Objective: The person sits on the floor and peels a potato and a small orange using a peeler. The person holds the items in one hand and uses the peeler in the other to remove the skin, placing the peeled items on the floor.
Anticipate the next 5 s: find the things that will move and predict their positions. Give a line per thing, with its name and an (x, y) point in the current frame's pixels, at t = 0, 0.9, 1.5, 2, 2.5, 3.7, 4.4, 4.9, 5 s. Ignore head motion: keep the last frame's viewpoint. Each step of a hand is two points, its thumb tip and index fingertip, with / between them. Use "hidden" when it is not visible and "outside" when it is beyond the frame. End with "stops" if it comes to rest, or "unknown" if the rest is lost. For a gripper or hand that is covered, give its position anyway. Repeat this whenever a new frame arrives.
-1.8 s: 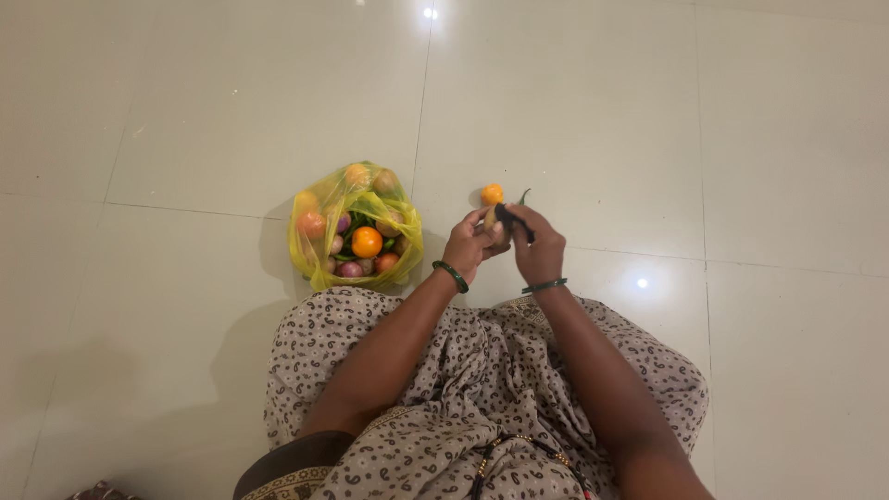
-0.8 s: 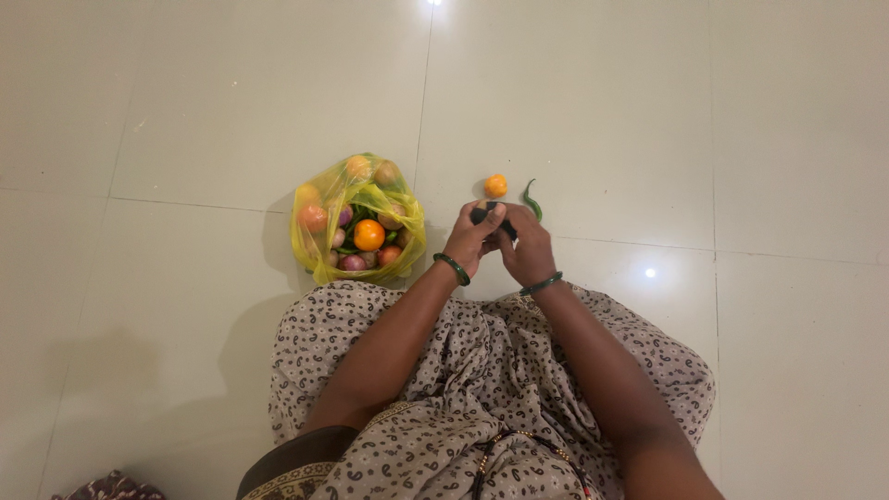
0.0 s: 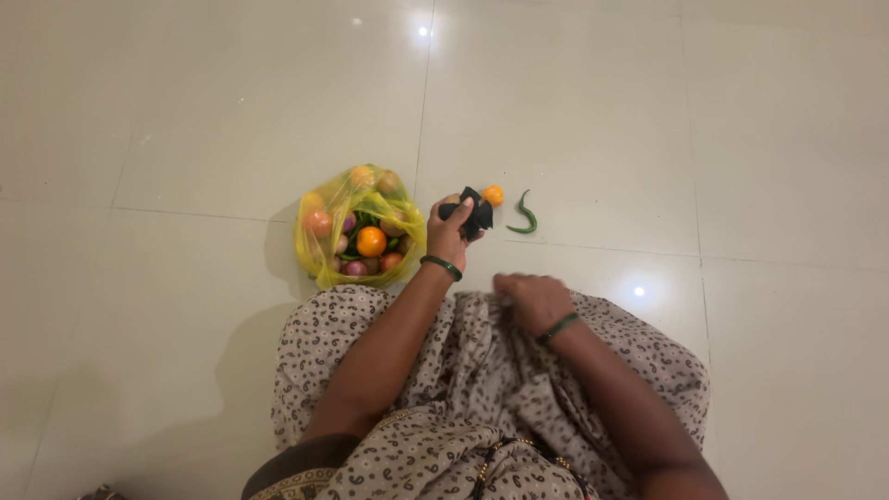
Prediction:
brown potato: (450, 201) (458, 205) (480, 214) (479, 225) hidden (478, 221) (492, 233) stops
black cloth: (471, 212) (477, 221) (494, 231) (506, 227) (488, 217) (494, 216) (507, 222) stops
left hand: (468, 201)/(458, 197) (478, 208)/(464, 202) (478, 219)/(485, 210) (498, 231)/(485, 214) (471, 213)/(479, 211) (478, 214)/(475, 210) (493, 227)/(493, 216) stops
right hand: (511, 298)/(506, 298) (475, 314)/(464, 307) (495, 237)/(495, 213) (507, 231)/(506, 209) (491, 239)/(483, 212) (499, 234)/(498, 200) (514, 227)/(505, 205) stops

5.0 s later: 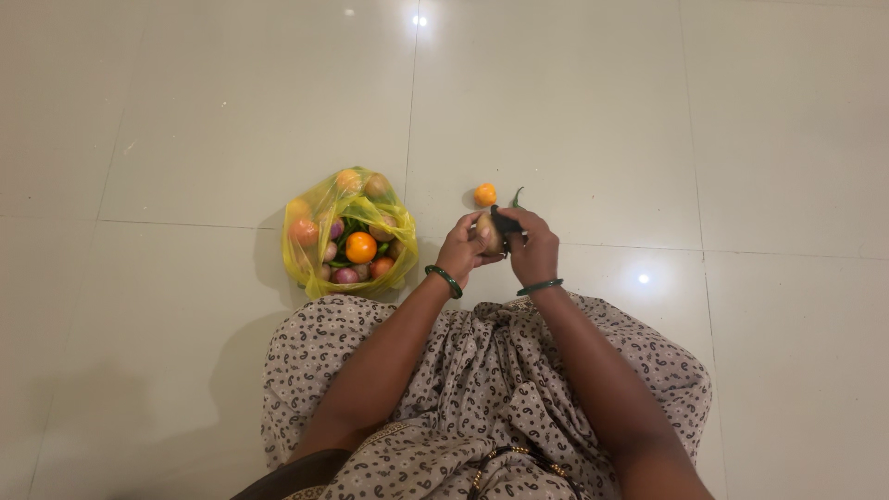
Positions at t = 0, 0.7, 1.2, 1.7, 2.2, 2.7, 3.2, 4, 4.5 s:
brown potato: (488, 232) (484, 231) (490, 228) (471, 217) (475, 214) (488, 217) (472, 225) (472, 213) (487, 224)
black cloth: (506, 225) (500, 227) (513, 223) (490, 231) (524, 211) (518, 208) (488, 218) (497, 225) (514, 219)
left hand: (488, 227)/(487, 215) (489, 229)/(486, 218) (487, 225)/(485, 207) (473, 218)/(469, 203) (465, 211)/(469, 196) (471, 215)/(482, 195) (456, 213)/(469, 219) (468, 209)/(479, 209) (485, 219)/(490, 212)
right hand: (511, 231)/(504, 210) (506, 234)/(499, 214) (513, 228)/(514, 207) (501, 237)/(490, 219) (530, 215)/(536, 194) (516, 222)/(522, 195) (488, 233)/(486, 219) (491, 232)/(498, 219) (509, 220)/(512, 208)

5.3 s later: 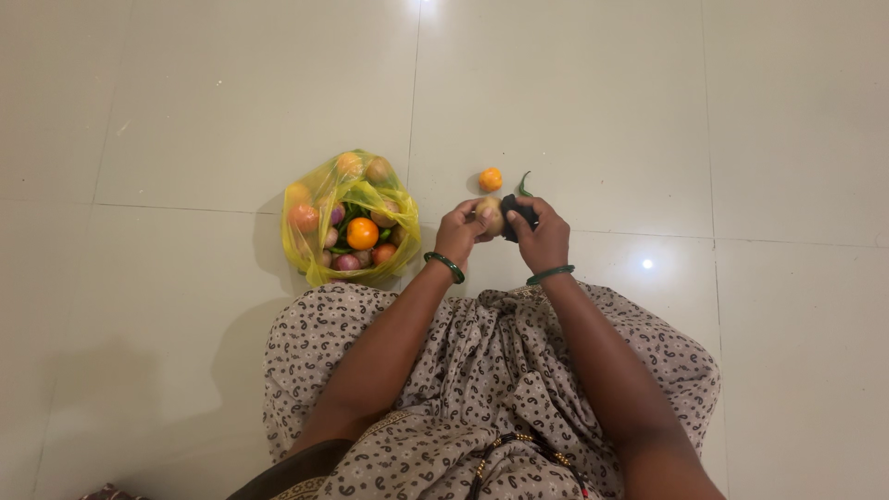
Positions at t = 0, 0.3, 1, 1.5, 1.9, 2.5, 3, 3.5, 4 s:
brown potato: (489, 217) (476, 206) (484, 210) (494, 221) (479, 201) (495, 216) (478, 200) (479, 200) (496, 216)
black cloth: (515, 215) (498, 224) (512, 218) (514, 214) (492, 220) (519, 214) (493, 216) (512, 216) (519, 215)
left hand: (488, 209)/(490, 203) (482, 203)/(472, 203) (482, 199)/(481, 188) (495, 214)/(501, 196) (473, 200)/(476, 188) (487, 211)/(494, 195) (474, 204)/(479, 190) (459, 191)/(476, 186) (492, 214)/(501, 192)
right hand: (511, 214)/(518, 202) (491, 226)/(497, 212) (507, 213)/(510, 199) (510, 210)/(513, 193) (489, 224)/(491, 208) (515, 209)/(515, 197) (494, 223)/(493, 206) (506, 218)/(509, 201) (518, 210)/(513, 197)

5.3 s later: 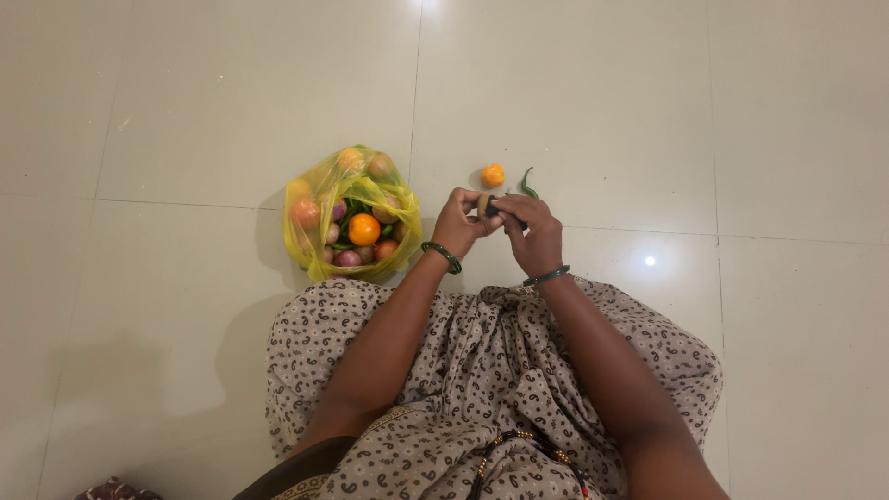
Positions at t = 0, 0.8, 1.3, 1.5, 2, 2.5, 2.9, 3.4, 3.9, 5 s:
black cloth: (499, 210) (518, 212) (496, 205) (514, 206) (516, 210) (514, 212) (522, 208) (511, 212) (516, 211) hidden
left hand: (498, 219)/(479, 199) (504, 220)/(495, 193) (477, 194)/(488, 191) (471, 189)/(484, 188) (474, 195)/(478, 184) (491, 208)/(483, 183) (497, 215)/(482, 193) (499, 227)/(492, 193) (502, 216)/(482, 179) (486, 231)/(492, 195)
right hand: (503, 214)/(497, 201) (519, 205)/(518, 196) (501, 216)/(499, 206) (511, 211)/(513, 199) (505, 215)/(510, 201) (518, 206)/(518, 194) (516, 206)/(518, 193) (508, 214)/(506, 200) (513, 210)/(513, 197) (498, 235)/(486, 228)

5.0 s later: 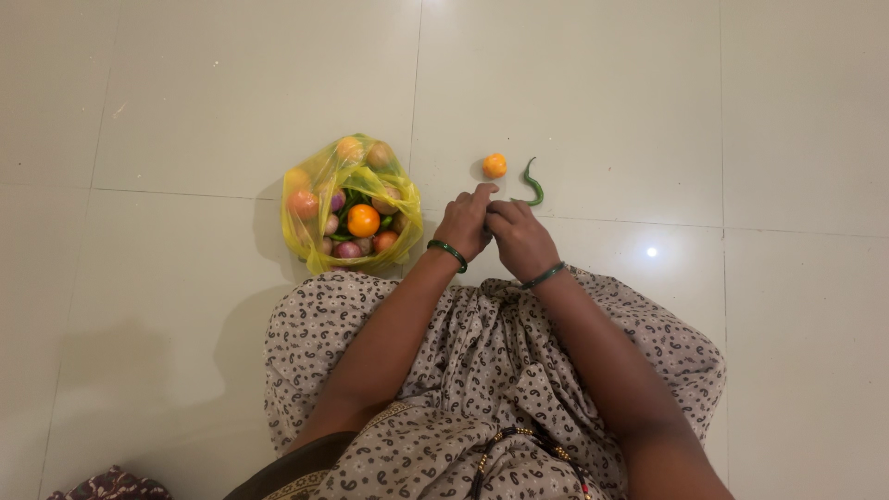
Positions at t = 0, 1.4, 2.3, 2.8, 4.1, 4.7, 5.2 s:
brown potato: hidden hidden (490, 208) (490, 209) (497, 193) (500, 198) (491, 187)
black cloth: hidden (493, 218) (518, 206) (517, 206) (516, 206) (527, 196) (496, 201)
left hand: (487, 225)/(494, 189) (493, 229)/(490, 182) (504, 221)/(497, 189) (506, 221)/(493, 174) (501, 203)/(499, 180) (490, 194)/(500, 180) (482, 185)/(489, 166)
right hand: (499, 229)/(488, 221) (494, 224)/(490, 208) (510, 210)/(512, 191) (508, 208)/(509, 194) (506, 209)/(511, 193) (524, 193)/(524, 180) (500, 210)/(498, 199)

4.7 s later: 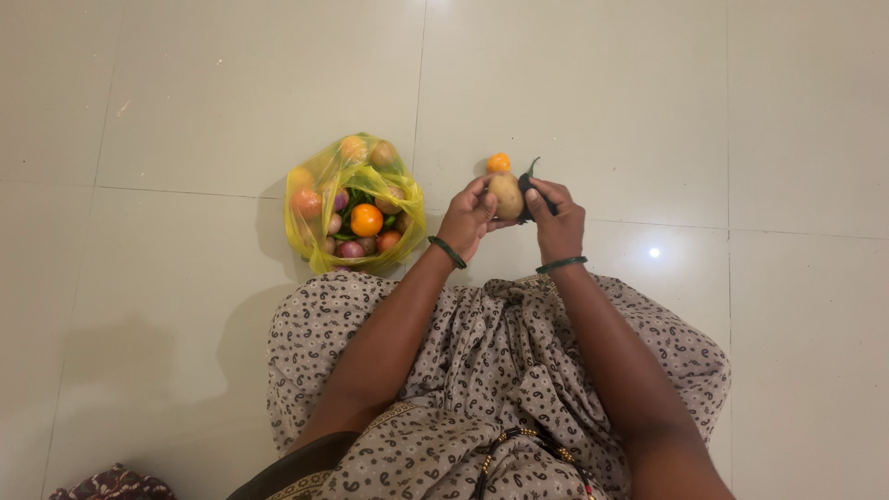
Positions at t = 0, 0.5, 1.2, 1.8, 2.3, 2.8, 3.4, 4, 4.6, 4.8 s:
brown potato: (504, 197) (495, 186) (503, 189) (496, 188) (507, 201) (495, 193) (479, 188) (470, 186) (461, 184) (470, 175)
black cloth: (532, 196) (501, 200) (530, 199) (513, 207) (532, 196) (521, 205) (507, 210) (498, 210) (670, 152) (674, 149)
left hand: (494, 193)/(504, 179) (486, 184)/(494, 165) (485, 182)/(494, 171) (492, 188)/(500, 172) (500, 194)/(511, 177) (488, 187)/(490, 175) (484, 185)/(473, 182) (484, 179)/(489, 194) (483, 190)/(458, 180) (484, 190)/(461, 163)
right hand: (529, 192)/(529, 179) (504, 209)/(502, 198) (531, 195)/(532, 184) (508, 208)/(510, 196) (528, 192)/(527, 183) (517, 201)/(520, 193) (500, 212)/(505, 203) (500, 217)/(502, 208) (686, 146)/(697, 140) (692, 140)/(703, 133)

